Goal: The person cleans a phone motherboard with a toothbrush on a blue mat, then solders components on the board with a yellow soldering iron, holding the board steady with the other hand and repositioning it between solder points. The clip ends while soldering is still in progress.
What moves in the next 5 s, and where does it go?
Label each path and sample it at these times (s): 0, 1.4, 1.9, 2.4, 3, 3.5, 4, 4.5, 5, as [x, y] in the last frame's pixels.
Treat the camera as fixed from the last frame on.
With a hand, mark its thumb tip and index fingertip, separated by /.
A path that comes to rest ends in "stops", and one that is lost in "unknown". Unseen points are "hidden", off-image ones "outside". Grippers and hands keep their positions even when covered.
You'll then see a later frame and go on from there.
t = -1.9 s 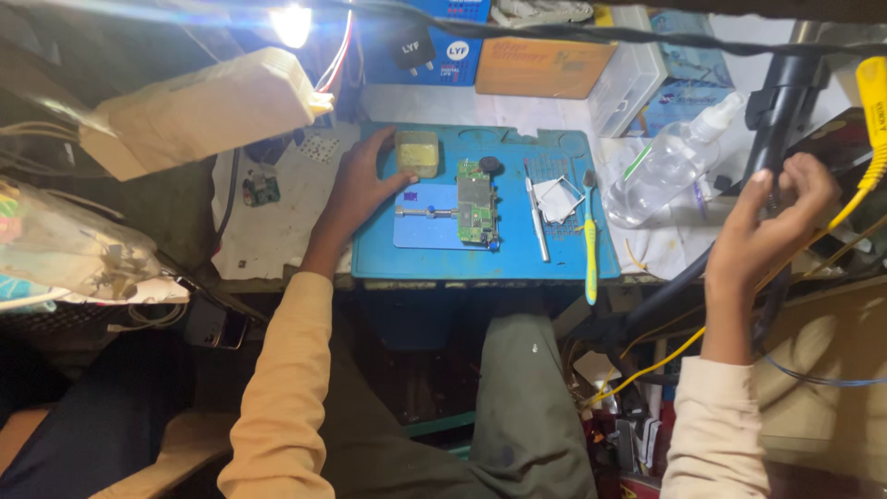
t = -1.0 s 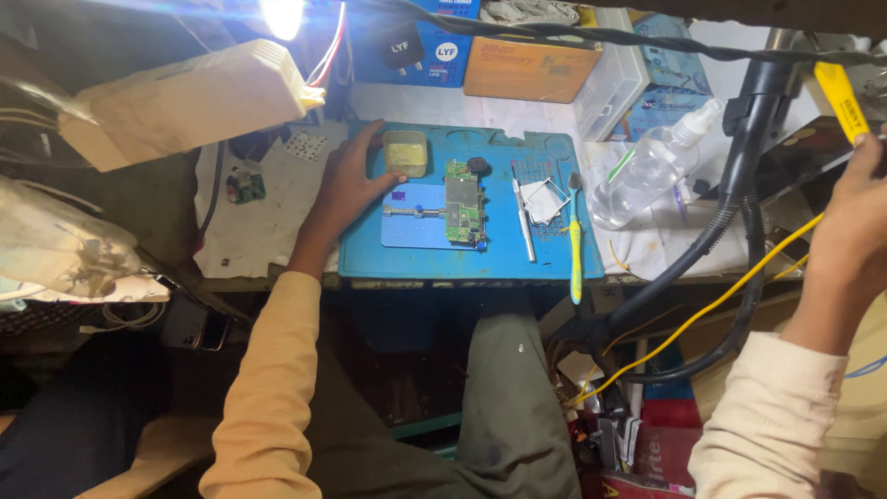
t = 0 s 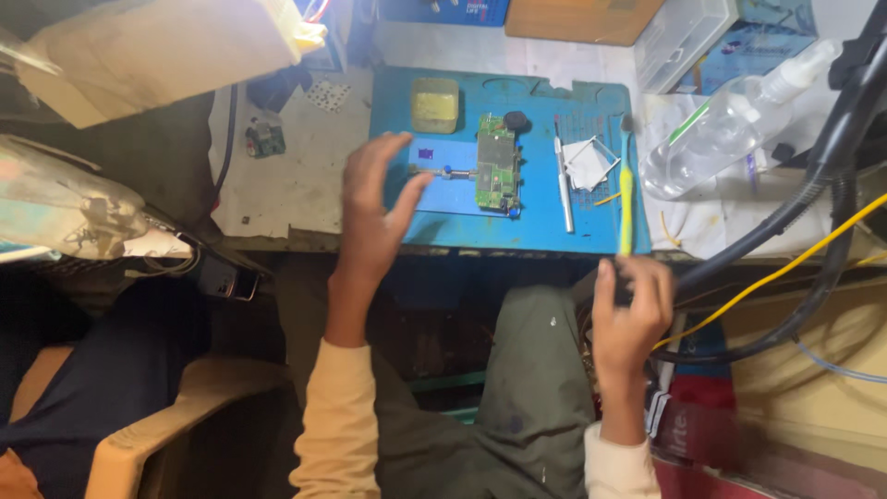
blue and yellow toothbrush: [626, 191] [645, 157] [685, 95] [693, 107] [695, 108] [696, 106] [658, 115] [568, 214] [546, 174]
left hand: [424, 179]/[405, 141] [622, 191]/[630, 167] [681, 116]/[686, 97] [687, 119]/[696, 93] [690, 123]/[703, 95] [689, 124]/[701, 97] [658, 138]/[666, 115] [558, 239]/[570, 224] [457, 193]/[450, 170]
right hand: [604, 264]/[618, 255] [661, 229]/[662, 226] [771, 69]/[803, 46] [749, 79]/[797, 63] [752, 85]/[805, 62] [752, 81]/[797, 64] [760, 79]/[826, 43] [582, 278]/[583, 257] [553, 213]/[551, 185]

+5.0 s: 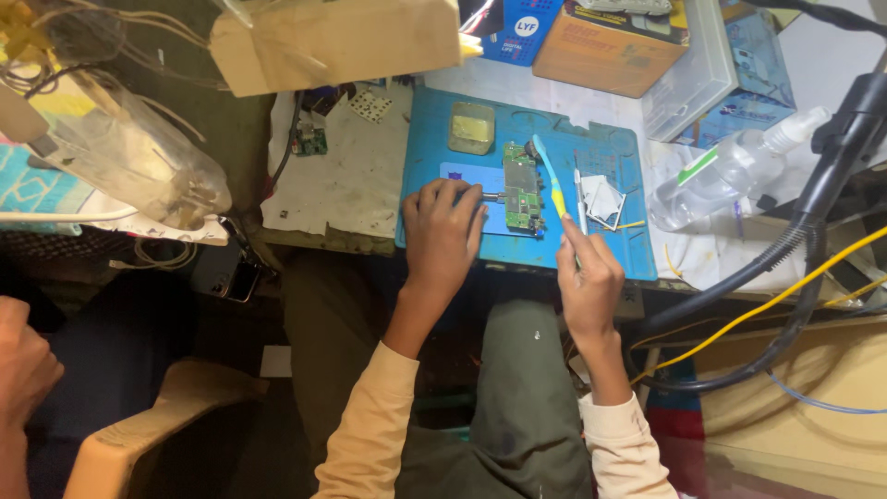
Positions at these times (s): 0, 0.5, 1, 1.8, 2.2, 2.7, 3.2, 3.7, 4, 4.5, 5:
blue and yellow toothbrush: [559, 202] [579, 195] [547, 206] [542, 190] [537, 192] [535, 201] [548, 194] [551, 188] [613, 239] [627, 267] [552, 209]
left hand: [482, 211]/[478, 188] [481, 214]/[478, 190] [482, 214]/[479, 190] [485, 215]/[480, 189] [485, 215]/[480, 191] [486, 216]/[481, 191] [484, 217]/[480, 191] [482, 218]/[479, 192] [500, 204]/[492, 178] [493, 168]/[500, 125] [487, 208]/[482, 192]
right hand: [568, 237]/[569, 212] [590, 237]/[590, 211] [560, 245]/[559, 215] [551, 226]/[551, 204] [545, 229]/[544, 206] [544, 238]/[543, 214] [559, 231]/[558, 208] [562, 217]/[564, 193] [612, 290]/[620, 261] [624, 312]/[631, 287] [559, 242]/[560, 219]

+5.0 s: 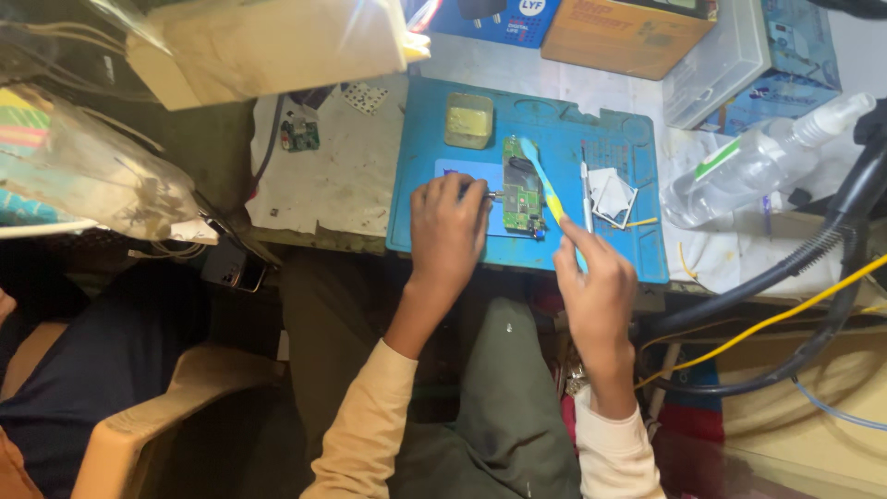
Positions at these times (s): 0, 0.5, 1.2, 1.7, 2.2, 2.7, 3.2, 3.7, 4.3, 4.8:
blue and yellow toothbrush: [554, 205] [566, 216] [550, 221] [555, 184] [550, 220] [567, 230] [545, 214] [542, 227] [544, 216] [544, 232]
small round black speaker: [520, 166] [520, 166] [520, 166] [520, 166] [520, 166] [495, 162] [491, 161] [489, 169] [498, 167] [497, 169]
left hand: [487, 203]/[481, 186] [486, 204]/[485, 188] [486, 204]/[484, 186] [487, 203]/[485, 191] [492, 202]/[486, 179] [502, 178]/[502, 157] [506, 180]/[502, 167] stops
right hand: [561, 240]/[563, 215] [571, 257]/[574, 229] [557, 255]/[561, 229] [561, 225]/[564, 203] [563, 261]/[566, 235] [583, 279]/[586, 253] [562, 262]/[566, 234] [555, 267]/[560, 237] [558, 261]/[565, 234] [555, 270]/[561, 242]

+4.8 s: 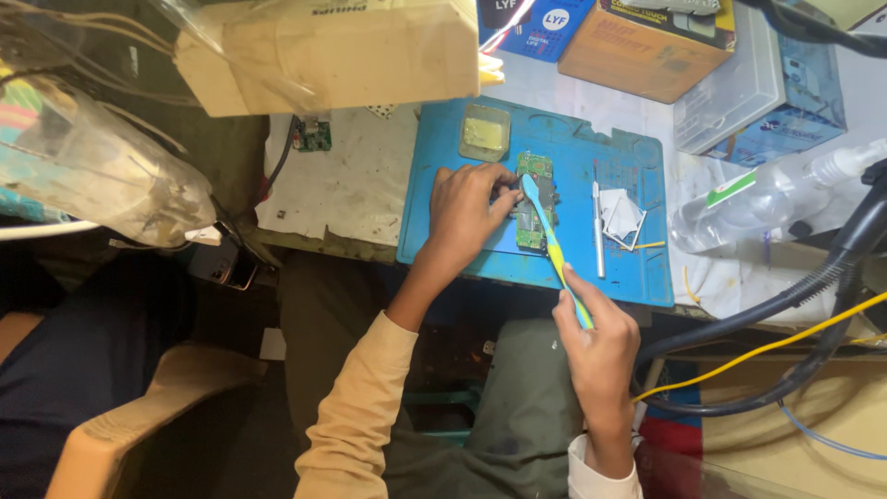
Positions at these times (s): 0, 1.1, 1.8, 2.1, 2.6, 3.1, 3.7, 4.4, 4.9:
blue and yellow toothbrush: [554, 249] [555, 222] [593, 248] [597, 254] [600, 254] [581, 246] [565, 253] stops
left hand: [519, 193]/[513, 184] [519, 197]/[511, 191] [517, 195]/[509, 184] [527, 183]/[524, 168] [520, 180]/[529, 173] [463, 175]/[460, 146] [528, 192]/[514, 182] stops
right hand: [564, 288]/[572, 261] [563, 268]/[570, 242] [615, 294]/[602, 271] [622, 302]/[607, 277] [617, 308]/[610, 281] [583, 286]/[598, 263] [530, 189]/[529, 178] [538, 177]/[540, 169] [536, 179]/[540, 174]

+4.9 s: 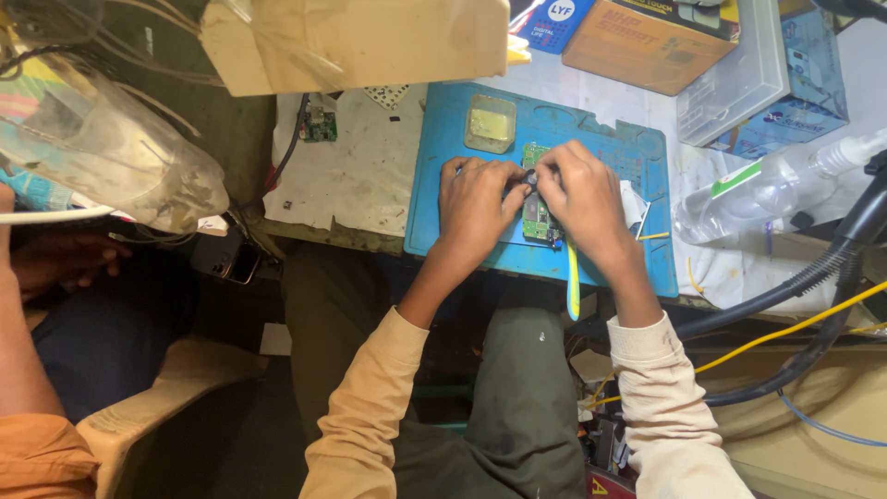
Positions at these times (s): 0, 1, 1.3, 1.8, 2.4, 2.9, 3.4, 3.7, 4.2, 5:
blue and yellow toothbrush: [572, 252] [572, 252] [572, 252] [572, 252] [572, 252] [572, 252] [572, 252] [573, 237] [576, 240] [567, 293]
small round black speaker: [531, 179] [530, 176] [529, 178] [533, 177] [532, 177] [533, 178] [532, 179] [533, 180] [561, 151] [541, 139]
silver craft knife: hidden [600, 210] [613, 221] [563, 210] [566, 207] [588, 209] [606, 232] stops
left hand: [527, 187]/[520, 178] [524, 187]/[519, 173] [528, 191]/[517, 176] [530, 190]/[517, 182] [532, 191]/[517, 185] [531, 192]/[517, 185] [524, 187]/[522, 171] [524, 184]/[522, 173] [512, 204]/[545, 175] [502, 213]/[502, 195]
right hand: [540, 171]/[545, 166] [605, 248]/[618, 236] [617, 242]/[627, 232] [594, 239]/[595, 221] [595, 233]/[595, 220] [604, 230]/[605, 221] [553, 286]/[580, 262] [550, 282]/[574, 257] [546, 280]/[569, 256] [580, 325]/[573, 294]

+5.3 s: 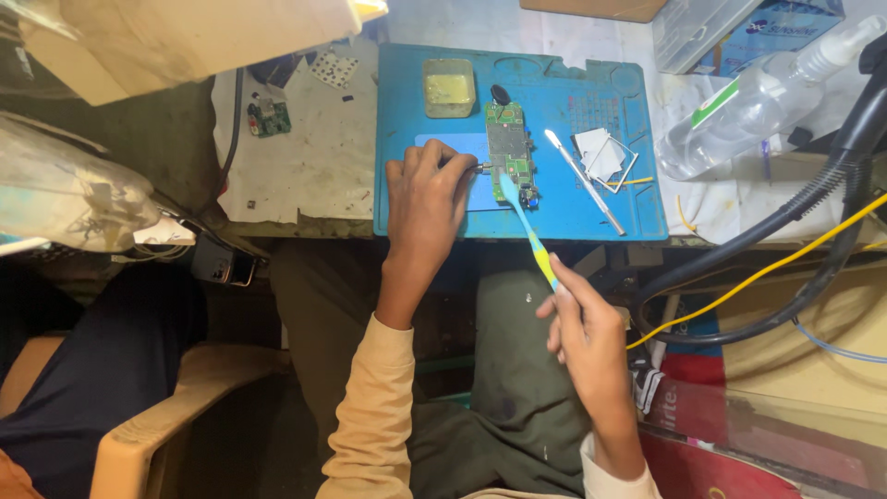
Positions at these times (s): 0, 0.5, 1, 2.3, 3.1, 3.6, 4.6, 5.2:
blue and yellow toothbrush: [539, 252] [532, 269] [531, 250] [535, 248] [523, 181] [534, 205] [543, 168] [519, 151]
left hand: [472, 177]/[473, 164] [467, 177]/[470, 162] [462, 180]/[468, 161] [461, 193]/[467, 168] [464, 195]/[469, 168] [466, 189]/[462, 160] [457, 185]/[456, 168] [457, 184]/[457, 165]
right hand: [559, 291]/[551, 257] [543, 304]/[538, 265] [529, 282]/[538, 246] [537, 304]/[534, 256] [526, 245]/[524, 200] [538, 259]/[537, 220] [546, 222]/[541, 180] [524, 199]/[518, 159]

